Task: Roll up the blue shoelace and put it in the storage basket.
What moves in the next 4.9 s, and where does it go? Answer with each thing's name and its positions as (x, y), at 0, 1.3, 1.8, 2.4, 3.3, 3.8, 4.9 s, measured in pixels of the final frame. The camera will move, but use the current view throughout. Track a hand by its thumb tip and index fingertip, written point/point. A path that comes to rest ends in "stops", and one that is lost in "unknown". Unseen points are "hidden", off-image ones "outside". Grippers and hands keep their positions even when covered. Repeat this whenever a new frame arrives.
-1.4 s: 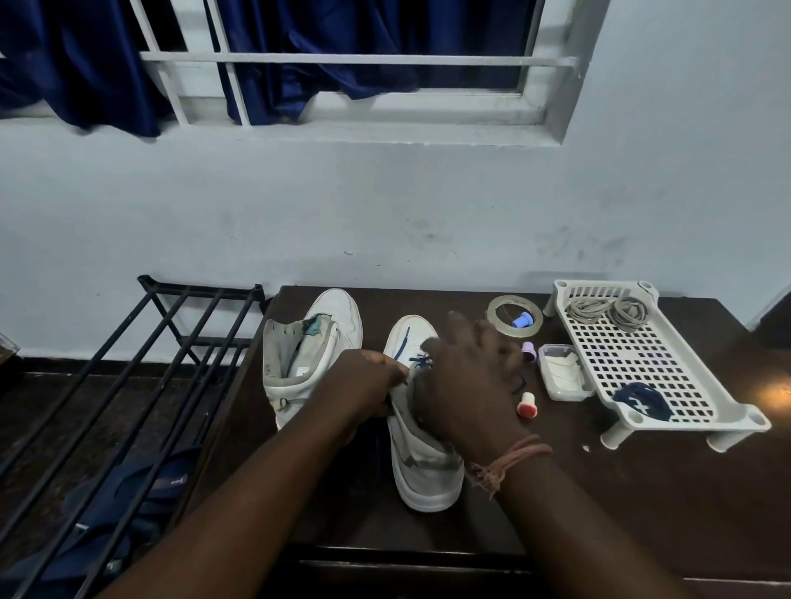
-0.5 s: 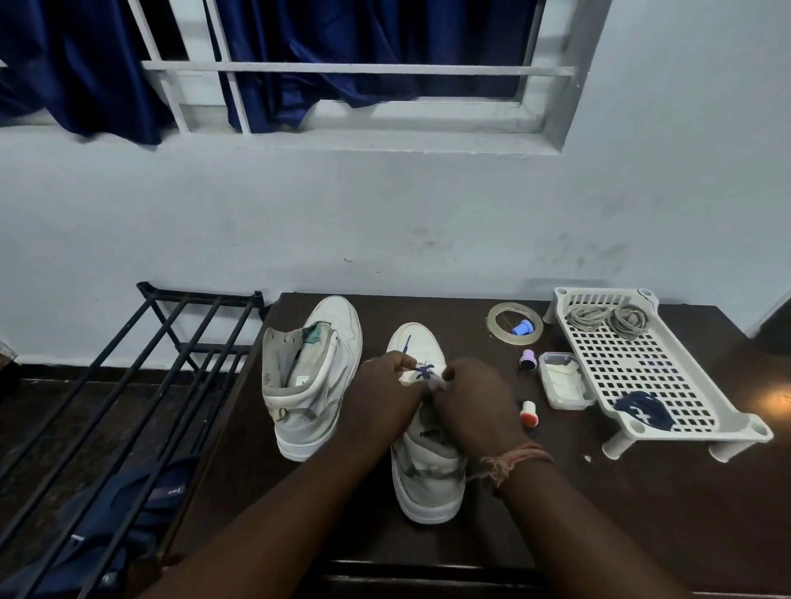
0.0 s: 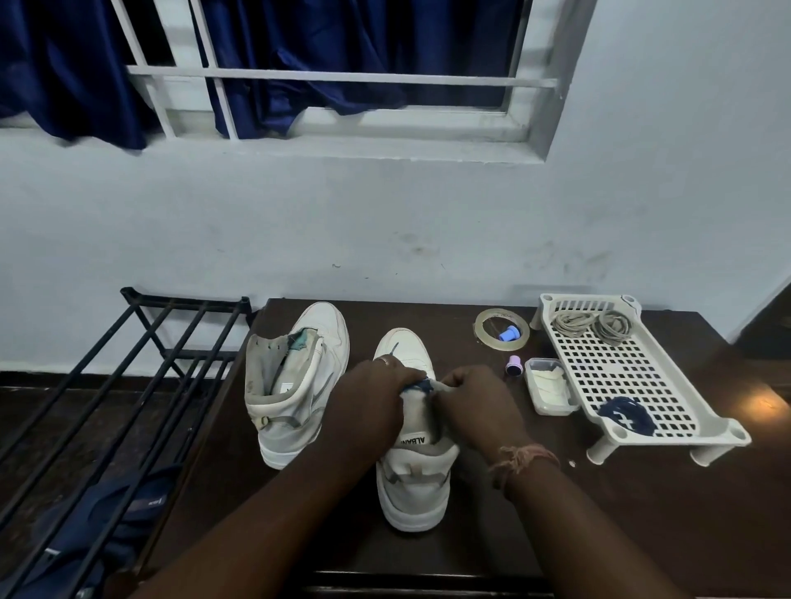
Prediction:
blue shoelace: (423, 385) (402, 367) (418, 378) (410, 370) (394, 369) (409, 374) (399, 386)
left hand: (400, 393)/(423, 379) (379, 348)/(375, 324) (402, 379)/(398, 381) (374, 325)/(375, 325) (354, 301)/(371, 297) (385, 335)/(373, 352) (387, 397)/(389, 395)
right hand: (438, 392)/(435, 401) (431, 391)/(435, 402) (429, 390)/(434, 397) (433, 398)/(438, 396) (433, 398)/(437, 393) (435, 399)/(437, 394) (398, 393)/(394, 385)

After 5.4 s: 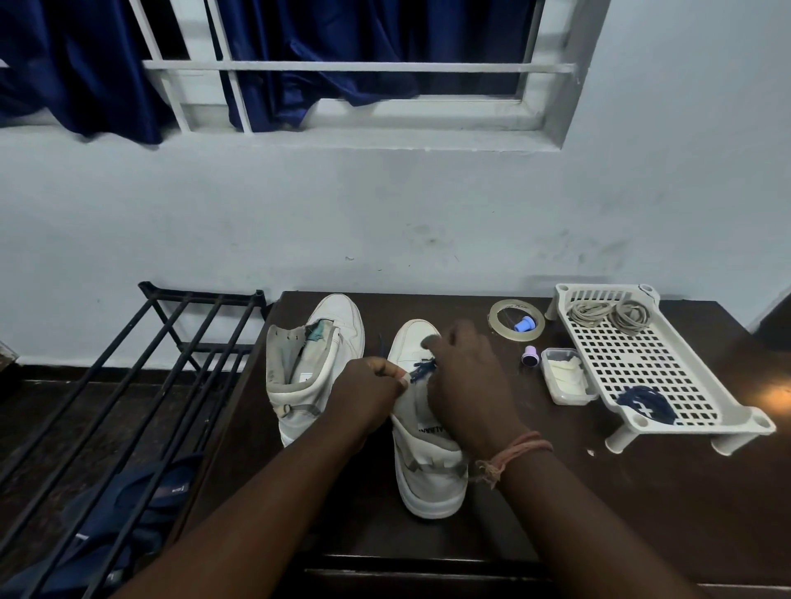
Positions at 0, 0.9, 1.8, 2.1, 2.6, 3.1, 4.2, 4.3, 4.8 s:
blue shoelace: (424, 368) (425, 365) (432, 366) (424, 369) (433, 367) (439, 367) stops
left hand: (407, 382)/(409, 382) (412, 379)/(412, 382) (412, 380)/(411, 383) (412, 380)/(411, 384) (426, 377)/(424, 373) (427, 371)/(437, 359) (441, 369)/(435, 362) (431, 367)/(426, 371) (435, 372)/(431, 366)
right hand: (446, 374)/(432, 355) (439, 340)/(455, 346) (431, 328)/(451, 337) (435, 359)/(443, 370) (466, 370)/(457, 374) (454, 377)/(452, 371) (460, 380)/(460, 383) stops

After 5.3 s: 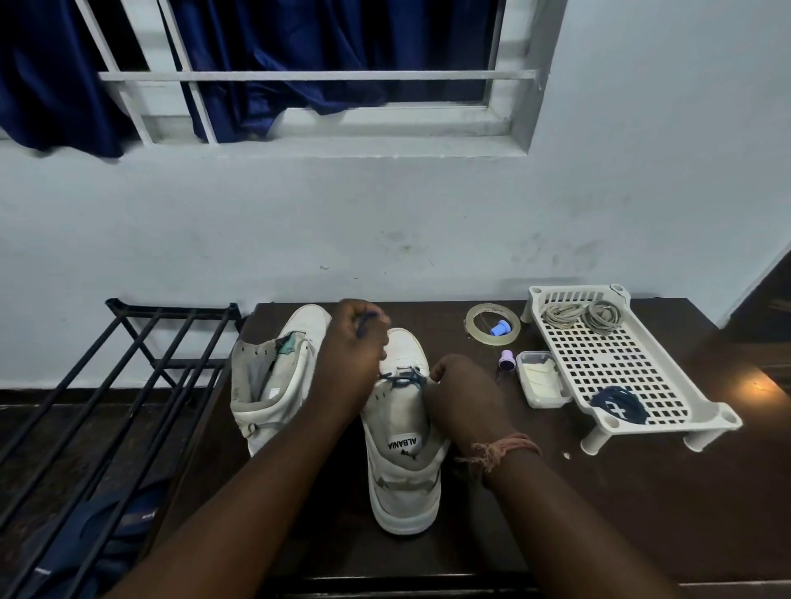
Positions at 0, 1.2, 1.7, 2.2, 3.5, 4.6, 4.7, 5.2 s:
blue shoelace: (402, 374) (411, 374) (401, 376) (384, 380) (368, 370) (398, 374) (399, 376) (391, 372)
left hand: (381, 320)/(381, 320) (393, 363)/(397, 368) (380, 340)/(359, 310) (374, 390)/(378, 396) (379, 388)/(379, 395) (377, 384)/(376, 394) (381, 386)/(377, 393) (384, 382)/(375, 396)
right hand: (432, 385)/(432, 386) (431, 385)/(434, 386) (430, 381)/(413, 360) (418, 392)/(400, 381) (400, 390)/(397, 383) (452, 309)/(443, 333) (442, 306)/(450, 331) (431, 347)/(425, 360)

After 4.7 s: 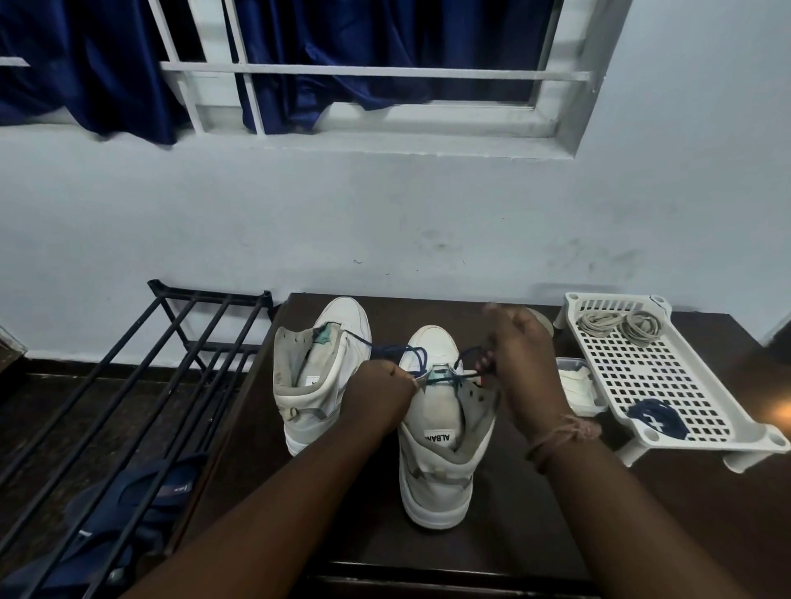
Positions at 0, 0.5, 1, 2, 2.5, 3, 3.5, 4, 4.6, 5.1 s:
blue shoelace: (439, 372) (428, 368) (425, 357) (469, 364) (470, 367) (485, 370) (460, 373) (507, 373) (514, 357) (511, 335)
left hand: (416, 381)/(411, 388) (420, 378)/(410, 390) (413, 362)/(419, 356) (423, 374)/(392, 352) (422, 388)/(420, 397) (418, 390)/(420, 402) (418, 390)/(421, 399) (417, 389)/(419, 400) (418, 391)/(419, 406) (412, 389)/(411, 404)
right hand: (486, 306)/(492, 331) (470, 346)/(462, 358) (454, 375)/(453, 376) (486, 346)/(487, 355) (472, 363)/(475, 379) (466, 355)/(483, 371) (466, 375)/(496, 388) (494, 318)/(507, 348) (518, 299)/(514, 331) (511, 300)/(502, 328)

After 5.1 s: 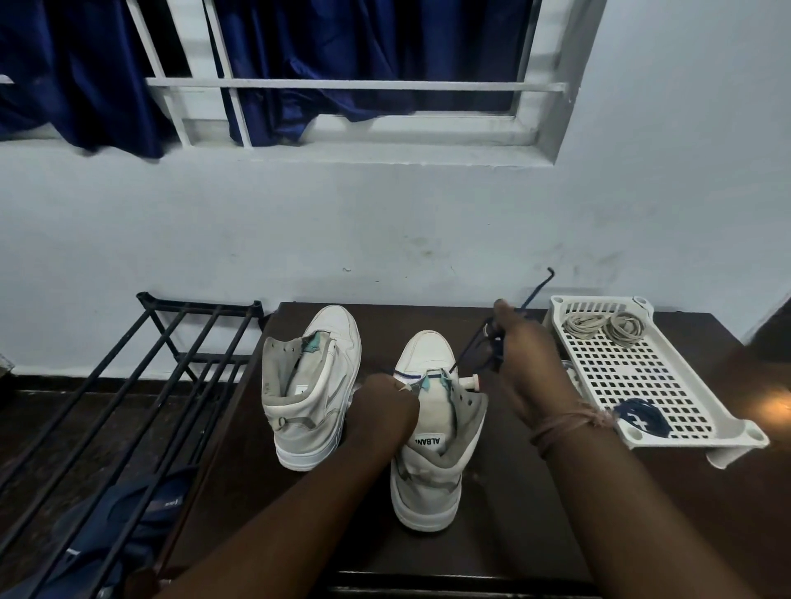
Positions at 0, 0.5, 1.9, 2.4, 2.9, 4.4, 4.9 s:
blue shoelace: (496, 340) (490, 356) (486, 348) (479, 360) (511, 367) (409, 359) (443, 379)
left hand: (401, 395)/(399, 411) (407, 397)/(411, 409) (428, 364)/(421, 335) (444, 377)/(443, 343) (421, 367)/(429, 375) (414, 370)/(417, 337) (434, 378)/(460, 369)
right hand: (495, 305)/(486, 333) (465, 361)/(475, 381) (478, 310)/(483, 336) (472, 308)/(482, 338) (489, 341)/(496, 375) (425, 384)/(421, 391) (469, 344)/(454, 336)

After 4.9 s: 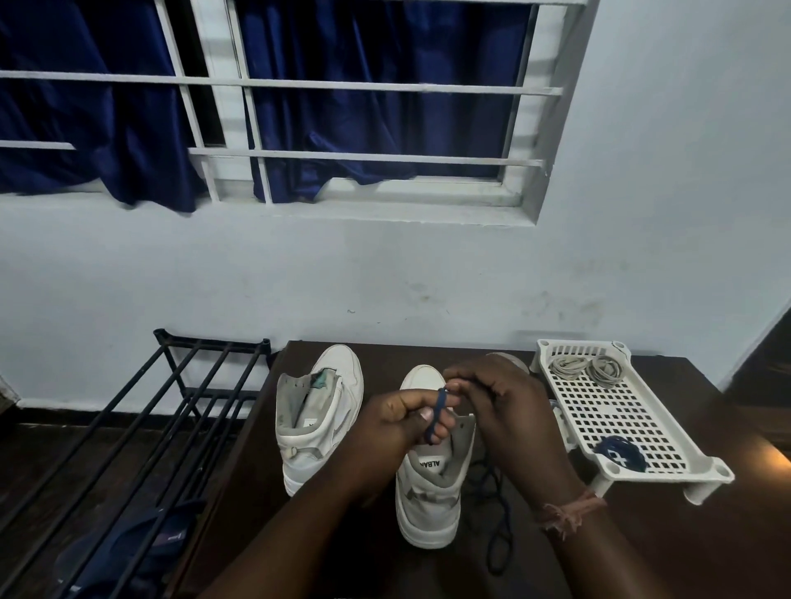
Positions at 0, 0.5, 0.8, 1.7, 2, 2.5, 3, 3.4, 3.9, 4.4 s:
blue shoelace: (439, 413) (403, 383) (435, 396) (420, 384) (436, 397) (420, 395) (411, 376) (431, 402) (421, 383) (438, 404)
left hand: (431, 412)/(454, 404) (399, 380)/(402, 353) (429, 401)/(445, 388) (417, 385)/(438, 368) (423, 402)/(448, 406) (419, 388)/(436, 376) (411, 389)/(422, 361) (439, 413)/(456, 395) (416, 381)/(431, 360) (444, 414)/(456, 405)
right hand: (461, 382)/(448, 375) (434, 429)/(414, 419) (455, 392)/(439, 389) (442, 401)/(434, 407) (452, 386)/(443, 388) (440, 407)/(433, 416) (430, 416)/(419, 419) (447, 400)/(446, 400) (448, 402)/(436, 393) (456, 385)/(444, 381)

